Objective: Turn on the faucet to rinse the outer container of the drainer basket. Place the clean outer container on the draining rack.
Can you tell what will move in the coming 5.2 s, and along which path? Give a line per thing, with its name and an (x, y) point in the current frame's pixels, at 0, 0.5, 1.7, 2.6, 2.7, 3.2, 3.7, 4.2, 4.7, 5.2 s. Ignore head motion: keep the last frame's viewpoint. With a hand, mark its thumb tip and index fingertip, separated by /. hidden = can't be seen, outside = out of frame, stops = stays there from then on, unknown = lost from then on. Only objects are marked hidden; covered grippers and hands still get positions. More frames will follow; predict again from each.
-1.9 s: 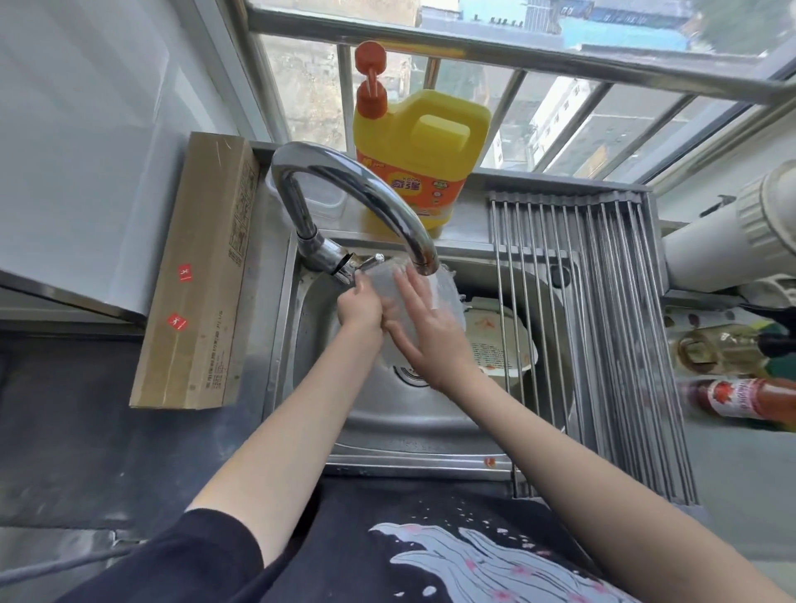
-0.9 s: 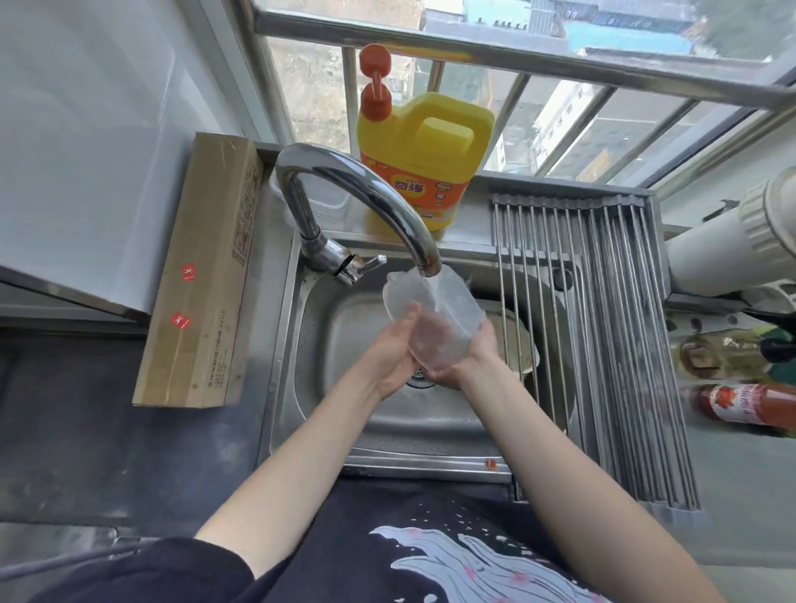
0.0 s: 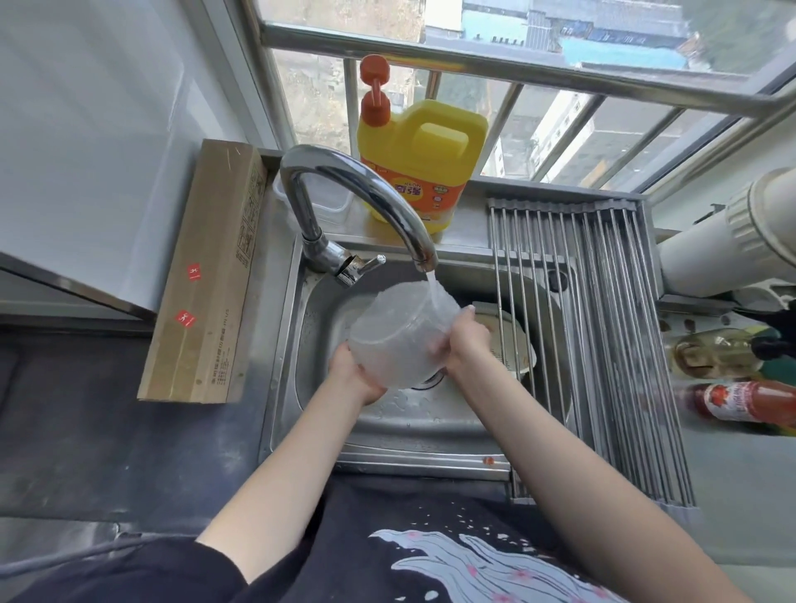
translucent plastic outer container: (404, 333) (404, 333) (424, 355) (462, 369) (469, 384) (503, 356) (514, 371) (552, 305) (560, 240) (558, 239)
left hand: (367, 334)/(387, 331) (352, 306)/(373, 304) (384, 353)/(414, 301) (471, 360)/(421, 321) (480, 388)/(436, 320) (485, 384)/(453, 298) (491, 373)/(462, 311) (556, 322)/(504, 279) (570, 257)/(520, 231) (492, 291)/(496, 290)
right hand: (467, 307)/(443, 329) (435, 312)/(421, 328) (496, 335)/(489, 350) (528, 362)/(500, 340) (532, 343)/(509, 352) (533, 369)/(549, 336) (542, 367)/(562, 350) (602, 291)/(593, 299) (594, 224)/(601, 215) (547, 294)/(537, 283)

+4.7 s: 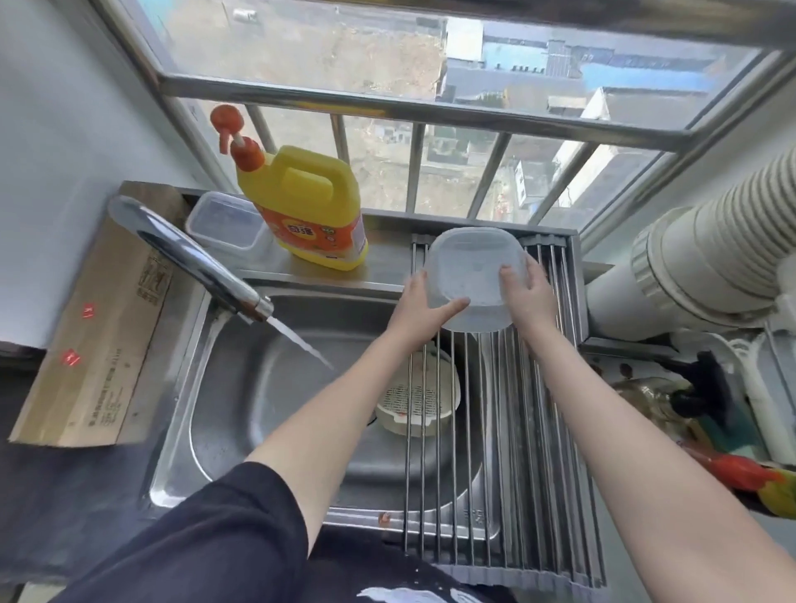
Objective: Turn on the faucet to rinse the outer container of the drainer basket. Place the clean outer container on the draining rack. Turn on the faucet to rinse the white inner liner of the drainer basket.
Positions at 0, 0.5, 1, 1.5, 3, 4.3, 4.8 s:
cream-white perforated inner basket: (418, 392) (418, 392) (396, 392) (325, 373) (301, 376) (310, 349) (316, 348)
left hand: (471, 298)/(432, 269) (395, 332)/(402, 331) (291, 439)/(298, 438) (247, 395)/(255, 397) (262, 453)/(282, 446) (262, 365)/(273, 384) (274, 373)/(283, 398)
right hand: (503, 263)/(520, 252) (437, 339)/(430, 327) (397, 409)/(388, 422) (348, 345)/(336, 358) (337, 333)/(343, 355) (342, 389)/(327, 336) (333, 399)/(313, 350)

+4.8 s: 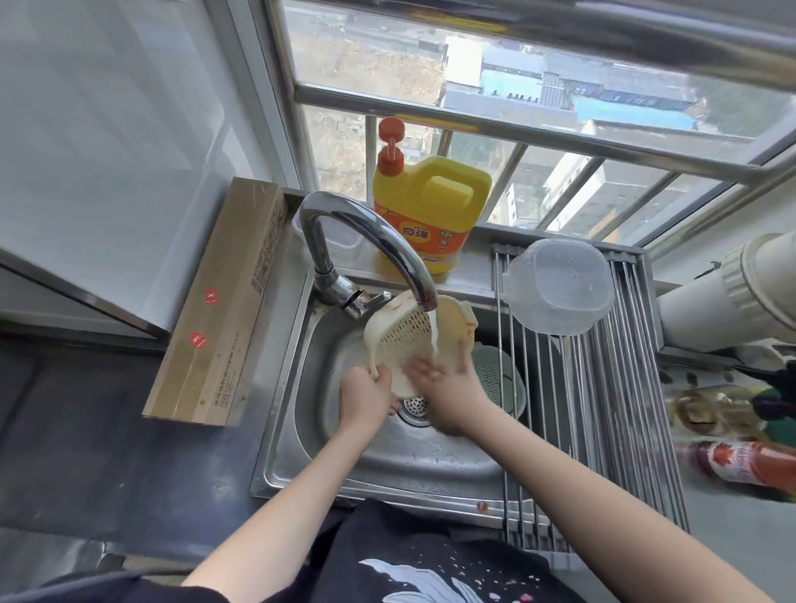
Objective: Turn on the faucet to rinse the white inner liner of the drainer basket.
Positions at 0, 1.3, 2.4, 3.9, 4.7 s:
cream-white perforated inner basket: (417, 343) (437, 329) (439, 323) (424, 350) (422, 341)
left hand: (382, 364)/(392, 388) (409, 360)/(415, 378) (412, 345)/(424, 369) (387, 372)/(394, 390) (402, 386)/(416, 389)
right hand: (430, 393)/(410, 346) (451, 385)/(440, 340) (475, 388)/(475, 378) (442, 373)/(420, 374) (391, 372)/(380, 376)

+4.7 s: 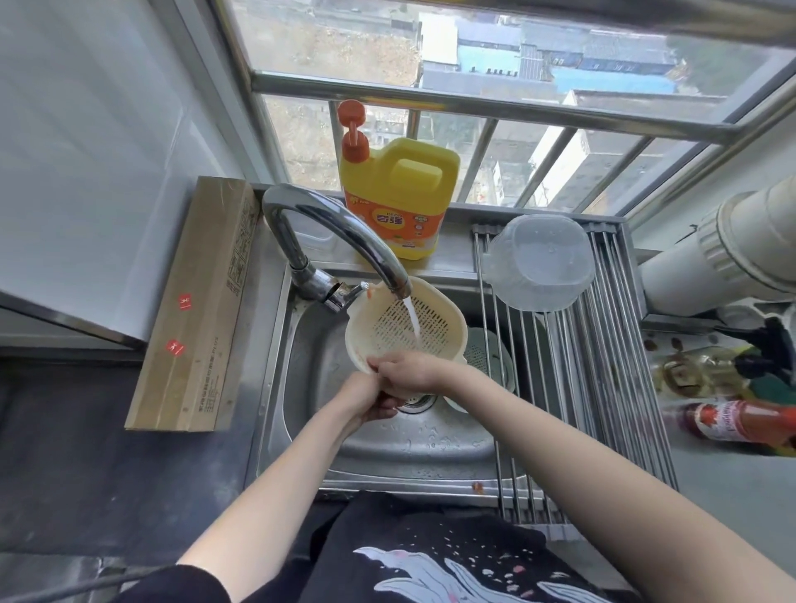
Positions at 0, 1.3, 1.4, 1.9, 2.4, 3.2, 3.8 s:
cream-white perforated inner basket: (405, 329) (419, 318) (421, 310) (440, 302) (418, 316) (414, 337) (412, 350)
left hand: (389, 376)/(404, 378) (377, 330)/(377, 349) (388, 335)/(390, 353) (408, 340)/(413, 356) (404, 362)/(395, 349) (399, 387)/(394, 368) (373, 378)/(383, 367)
right hand: (376, 363)/(367, 368) (460, 354)/(447, 338) (446, 367)/(432, 341) (426, 368)/(409, 332) (450, 374)/(447, 366) (440, 362)/(441, 316) (455, 349)/(425, 318)

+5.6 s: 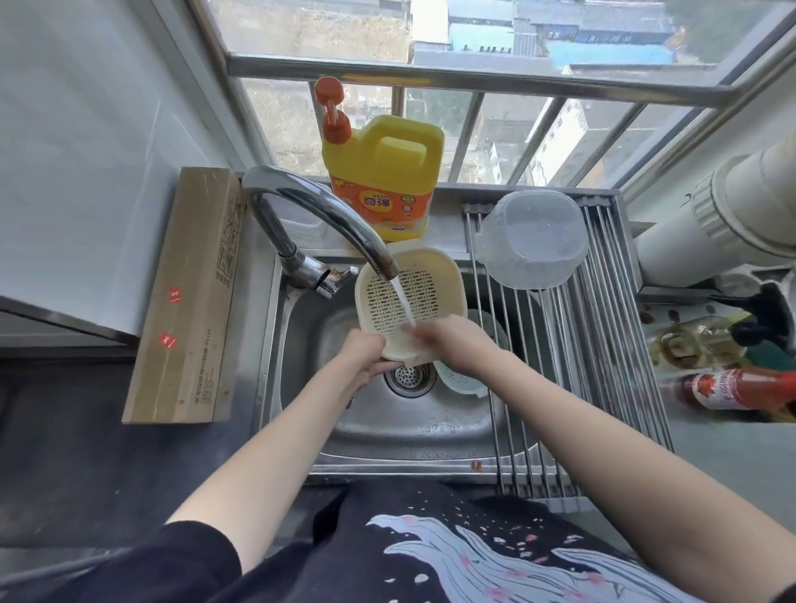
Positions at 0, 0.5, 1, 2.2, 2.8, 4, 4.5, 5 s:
cream-white perforated inner basket: (410, 303) (413, 308) (403, 311) (413, 285) (418, 284) (416, 273) (407, 300) (413, 298)
left hand: (381, 347)/(388, 331) (374, 347)/(383, 339) (365, 353)/(379, 341) (378, 319)/(386, 315) (379, 323)/(392, 321) (382, 286)/(408, 316) (378, 330)/(372, 334) (364, 323)/(376, 312)
right hand: (423, 341)/(403, 325) (413, 355)/(410, 345) (394, 371)/(385, 355) (444, 303)/(411, 302) (402, 328)/(431, 337) (432, 343)/(415, 336) (440, 353)/(429, 352) (434, 357)/(409, 347)

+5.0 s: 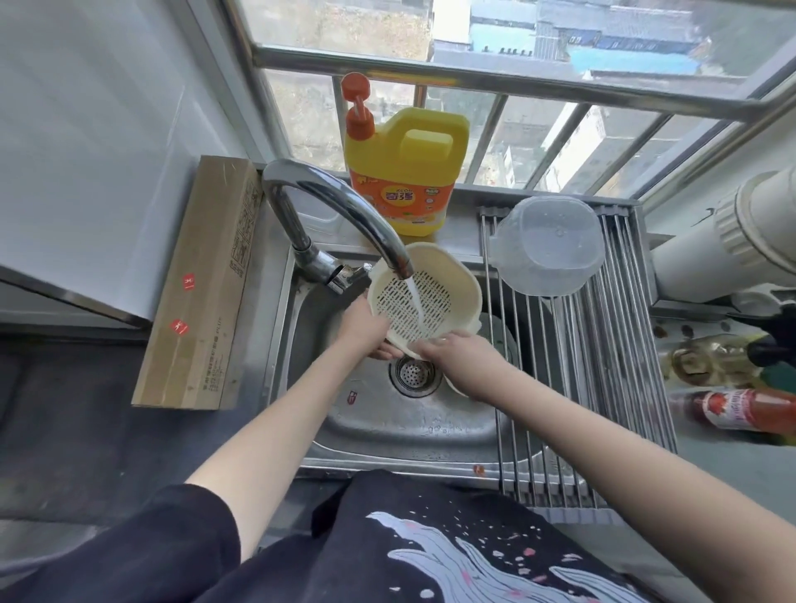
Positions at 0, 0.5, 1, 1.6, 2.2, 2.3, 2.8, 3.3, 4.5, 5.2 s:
cream-white perforated inner basket: (424, 298) (423, 339) (412, 313) (422, 292) (425, 314) (412, 337) (400, 325) (410, 347) (394, 333) (398, 344)
left hand: (374, 320)/(386, 310) (362, 345)/(377, 344) (361, 314)/(376, 306) (388, 312)/(387, 307) (378, 328)/(386, 332) (369, 336)/(383, 335) (351, 335)/(366, 329) (379, 288)/(389, 322) (364, 272)/(356, 311) (400, 293)/(380, 325)
right hand: (442, 359)/(417, 347) (487, 328)/(432, 312) (451, 352)/(449, 362) (466, 339)/(460, 338) (422, 366)/(401, 350) (412, 360)/(406, 353) (420, 332)/(452, 361) (410, 279)/(438, 306) (389, 324)/(397, 286) (412, 305)/(424, 288)

